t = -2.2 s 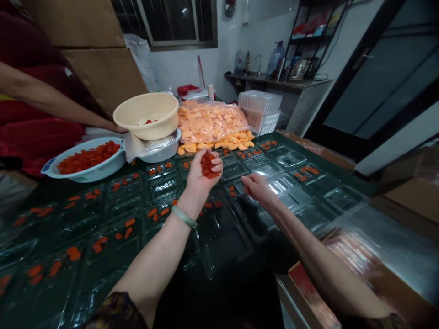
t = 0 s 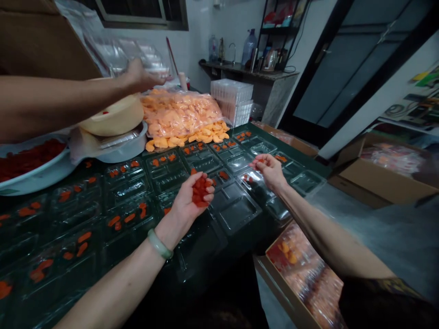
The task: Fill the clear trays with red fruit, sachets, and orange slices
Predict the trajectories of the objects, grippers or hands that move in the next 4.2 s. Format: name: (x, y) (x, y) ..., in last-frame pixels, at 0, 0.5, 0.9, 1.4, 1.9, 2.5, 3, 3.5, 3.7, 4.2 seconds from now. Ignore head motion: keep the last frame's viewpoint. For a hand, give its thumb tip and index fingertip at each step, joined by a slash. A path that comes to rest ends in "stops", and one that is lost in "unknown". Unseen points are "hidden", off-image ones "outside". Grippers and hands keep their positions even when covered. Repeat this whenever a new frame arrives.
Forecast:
handful of orange-red slices: (201, 191) (212, 188) (225, 184) (240, 166) (233, 161) (219, 166) (228, 174) (240, 190) (237, 195) (227, 195)
left hand: (203, 175)/(205, 177) (213, 172)/(216, 175) (225, 168)/(228, 172) (252, 163)/(248, 162) (228, 144)/(231, 149) (218, 151)/(220, 155) (229, 158)/(231, 163) (242, 173)/(246, 177) (238, 177)/(243, 183) (229, 177)/(232, 182)
right hand: (255, 162)/(258, 159) (261, 164)/(262, 157) (263, 160)/(264, 155) (245, 167)/(239, 169) (239, 166)/(236, 169) (257, 173)/(257, 174) (304, 155)/(302, 159) (301, 154)/(302, 157) (280, 157)/(282, 158) (276, 156)/(278, 156)

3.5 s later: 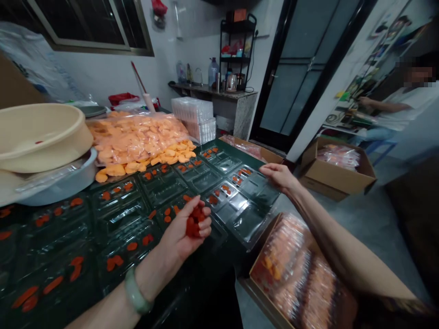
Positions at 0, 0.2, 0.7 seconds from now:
handful of orange-red slices: (196, 220) (194, 227) (184, 228)
left hand: (198, 199)/(201, 205) (196, 205)/(199, 211) (186, 205)/(188, 212)
right hand: (259, 168)/(261, 171) (244, 172)/(246, 172) (240, 172)/(241, 172)

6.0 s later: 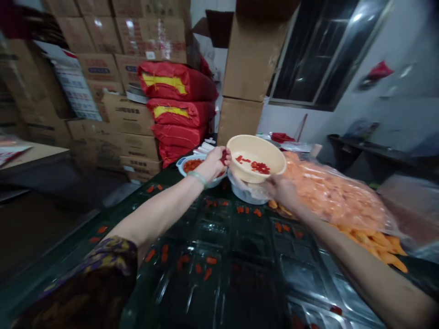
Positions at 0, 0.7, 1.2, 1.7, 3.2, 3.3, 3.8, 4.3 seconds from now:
handful of small red fruit pieces: (225, 157) (137, 207) outside (16, 308) outside outside outside outside
left hand: (228, 147)/(233, 149) (59, 231)/(71, 231) (17, 256)/(26, 250) (29, 287)/(48, 267) (42, 313)/(75, 287) (35, 315)/(62, 301) outside/(34, 316) outside/(86, 320)
right hand: (269, 182)/(267, 181) (95, 243)/(73, 249) (144, 199)/(143, 200) (165, 180)/(169, 181) (176, 203)/(173, 203) (157, 211)/(153, 206) (89, 238)/(85, 234) (112, 297)/(103, 305)

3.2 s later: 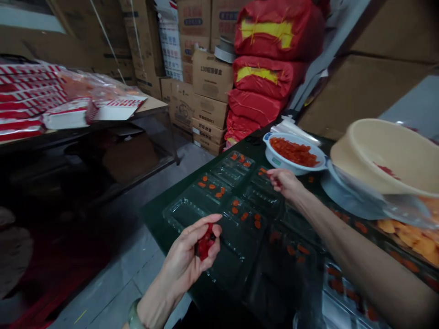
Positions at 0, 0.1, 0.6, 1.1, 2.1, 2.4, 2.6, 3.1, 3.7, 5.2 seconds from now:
handful of small red fruit pieces: (204, 243) (200, 245) (182, 247) (217, 268) (259, 294) (274, 303) (287, 307) (288, 293) (328, 307) outside
left hand: (212, 226)/(219, 216) (207, 224)/(215, 222) (188, 225)/(197, 221) (224, 245)/(228, 242) (304, 297)/(295, 306) (285, 271)/(278, 277) (303, 283)/(290, 285) (294, 271)/(289, 269) (335, 275)/(326, 294) outside
right hand: (269, 178)/(268, 177) (256, 179)/(254, 174) (208, 181)/(206, 177) (243, 237)/(236, 239) (316, 321)/(317, 318) (299, 243)/(294, 237) (300, 300)/(290, 289) (310, 193)/(308, 193) (348, 285)/(339, 280) outside

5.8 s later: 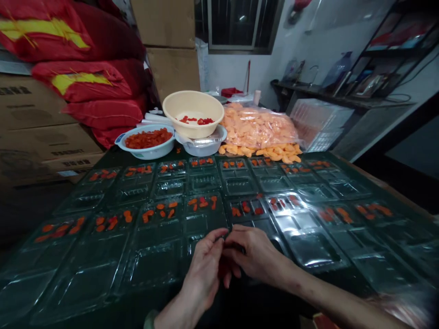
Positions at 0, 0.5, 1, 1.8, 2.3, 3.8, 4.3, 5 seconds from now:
cream plastic basin: (193, 114) (193, 114) (193, 114) (193, 114) (193, 114) hidden (199, 109) (207, 111)
handful of small red fruit pieces: (225, 262) (214, 241) hidden hidden hidden hidden hidden hidden
handful of small red fruit pieces: hidden hidden hidden hidden hidden hidden (197, 115) (323, 241)
left hand: (228, 235)/(226, 231) (212, 232)/(218, 228) (227, 218)/(231, 221) (238, 210)/(235, 208) (293, 206)/(294, 207) unknown
right hand: (229, 253)/(231, 267) (236, 164)/(234, 164) (223, 232)/(228, 233) (266, 161)/(269, 163) (338, 213)/(331, 211) (360, 260)/(353, 257) (386, 260)/(372, 259) (346, 239)/(335, 239)

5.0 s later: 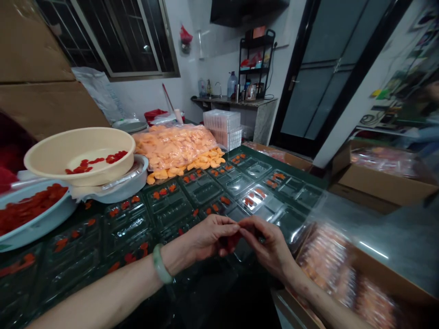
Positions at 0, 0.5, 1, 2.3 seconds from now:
handful of small red fruit pieces: (230, 241) (241, 236) (232, 225) (207, 209)
left hand: (244, 227)/(239, 236) (248, 216)/(248, 232) (243, 212)/(238, 213) (214, 194)/(211, 200)
right hand: (244, 229)/(240, 232) (255, 217)/(255, 224) (242, 213)/(240, 212) (226, 165)/(225, 165)

